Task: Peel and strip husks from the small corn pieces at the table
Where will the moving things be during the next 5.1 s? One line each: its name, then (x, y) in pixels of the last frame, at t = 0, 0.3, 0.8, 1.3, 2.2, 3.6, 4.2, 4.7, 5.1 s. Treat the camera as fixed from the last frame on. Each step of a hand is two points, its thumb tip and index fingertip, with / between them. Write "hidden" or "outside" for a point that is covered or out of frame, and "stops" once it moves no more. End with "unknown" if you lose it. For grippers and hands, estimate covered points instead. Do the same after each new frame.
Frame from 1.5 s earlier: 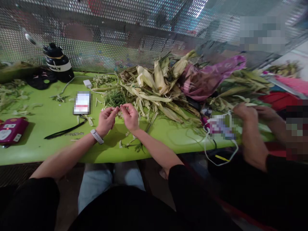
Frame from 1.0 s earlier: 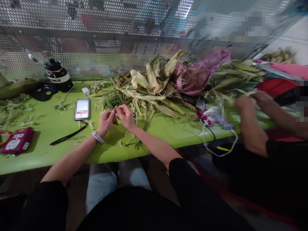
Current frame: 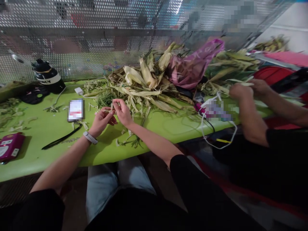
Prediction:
small knotted husk flower: (112, 109) (112, 110) (110, 110) (112, 116) (111, 113) (100, 139) stops
left hand: (115, 112)/(113, 111) (115, 113)/(113, 112) (112, 113)/(111, 114) (118, 122)/(114, 126) (111, 111)/(111, 120) (64, 97)/(78, 98) (96, 104)/(97, 108) (98, 106)/(100, 109) (99, 106)/(101, 110)
right hand: (113, 102)/(113, 103) (112, 102)/(114, 104) (110, 107)/(116, 111) (107, 114)/(109, 115) (109, 108)/(116, 114) (116, 102)/(122, 110) (115, 111)/(116, 113) (128, 95)/(129, 95) (131, 89)/(131, 91)

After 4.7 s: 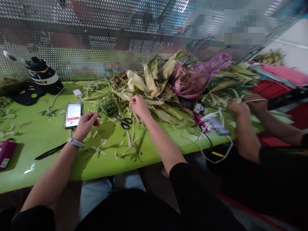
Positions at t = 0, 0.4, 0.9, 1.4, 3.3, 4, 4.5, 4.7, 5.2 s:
wide pale corn husk: (139, 82) (139, 82) (139, 82) (139, 82) hidden (133, 92) (120, 102) (113, 106) (116, 112)
tapered pale corn husk: hidden hidden hidden hidden hidden (90, 105) (97, 101) (100, 99) (107, 94)
short husk scrap: (128, 98) (131, 97) (117, 111) (140, 94) hidden hidden hidden hidden hidden
left hand: (99, 115)/(100, 118) (99, 115)/(101, 119) (103, 116)/(105, 117) (103, 116)/(105, 119) (104, 117)/(106, 119) (93, 106)/(92, 108) unknown
right hand: (130, 103)/(131, 102) (133, 97)/(134, 99) (114, 112)/(117, 112) (140, 96)/(140, 96) unknown

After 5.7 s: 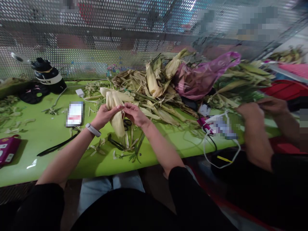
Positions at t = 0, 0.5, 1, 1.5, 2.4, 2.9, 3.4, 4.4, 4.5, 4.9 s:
wide pale corn husk: (117, 114) (123, 112) (124, 114) (122, 116) (148, 104) (129, 92) (126, 92) stops
long thin husk strip: hidden hidden hidden hidden (92, 100) (90, 96) (113, 105) (104, 106) (104, 106) (102, 104)
left hand: (121, 106)/(121, 109) (117, 108)/(115, 107) (117, 110)/(114, 111) (118, 112)/(114, 115) (97, 105)/(96, 107) (96, 100)/(93, 103) (112, 114)/(110, 114) (104, 111)/(104, 113) (104, 111)/(105, 112) (101, 110)/(102, 111)
right hand: (123, 108)/(124, 112) (126, 108)/(124, 106) (122, 110)/(120, 108) (119, 113)/(119, 112) (149, 96)/(145, 101) (136, 85)/(138, 88) (118, 91)/(120, 93) (122, 124)/(125, 122) (124, 126)/(126, 123) (126, 125)/(129, 123)

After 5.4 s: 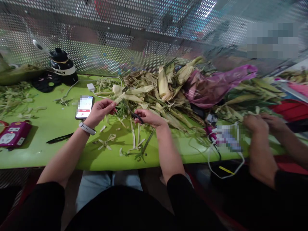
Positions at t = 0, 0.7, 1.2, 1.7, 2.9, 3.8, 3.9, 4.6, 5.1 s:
black-handled scissors: (134, 116) (133, 115) (135, 114) (137, 116) (136, 110) (143, 105) (140, 107) (138, 115) (137, 118)
long thin husk strip: (117, 99) (119, 104) (118, 108) (96, 91) (120, 102) (121, 100) (121, 100) (128, 104) (129, 113)
left hand: (117, 105)/(117, 106) (119, 107)/(118, 109) (121, 110)/(121, 106) (98, 92)/(95, 87) (110, 108)/(108, 107) (106, 105)/(105, 105) (106, 105)/(106, 106) (120, 114)/(121, 100) (118, 116)/(122, 97)
right hand: (135, 122)/(135, 118) (131, 119)/(135, 117) (134, 116)/(137, 118) (135, 118)/(138, 120) (134, 111)/(137, 116) (139, 108)/(143, 111) (137, 111)/(142, 113) (137, 118)/(140, 115) (137, 108)/(134, 105)

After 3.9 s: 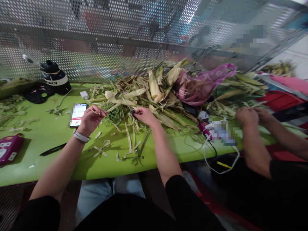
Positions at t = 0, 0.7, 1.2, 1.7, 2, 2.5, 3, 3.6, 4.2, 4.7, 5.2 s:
black-handled scissors: (132, 112) (132, 119) (130, 123) (130, 123) (130, 123) (130, 123) hidden hidden hidden hidden hidden
long thin husk strip: (113, 107) (119, 110) (122, 118) (115, 108) (111, 111) (108, 109) (110, 111) (111, 109) (114, 111) stops
left hand: (99, 113)/(98, 114) (113, 120)/(112, 106) (111, 122)/(114, 104) (107, 110)/(103, 101) (114, 114)/(115, 115) (115, 115)/(113, 118) (117, 117)/(115, 122) (117, 118)/(117, 121) stops
right hand: (131, 115)/(136, 116) (132, 122)/(135, 119) (130, 113)/(127, 110) (122, 113)/(123, 116) (115, 118)/(118, 120) (113, 124)/(116, 127) (116, 125)/(116, 124) (118, 120)/(120, 116) (118, 124)/(118, 123) (118, 122)/(120, 122) (117, 124)/(118, 124)

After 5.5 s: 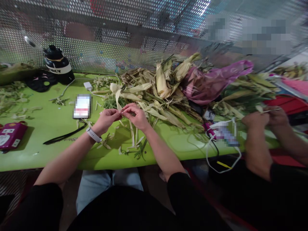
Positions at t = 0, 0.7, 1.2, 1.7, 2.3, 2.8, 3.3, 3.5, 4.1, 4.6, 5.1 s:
long thin husk strip: (118, 101) (114, 104) (119, 101) (120, 101) (121, 101) (122, 105) (123, 105) (124, 106) (122, 104) (121, 103) (119, 102)
right hand: (123, 113)/(124, 115) (124, 113)/(126, 110) (127, 111)/(128, 115) (124, 114)/(125, 115) (123, 115)/(124, 115) (121, 115)/(123, 116) (121, 119)/(123, 119) (121, 120)/(123, 119) (123, 116)/(125, 116) (123, 116)/(125, 116) (124, 114)/(126, 114)

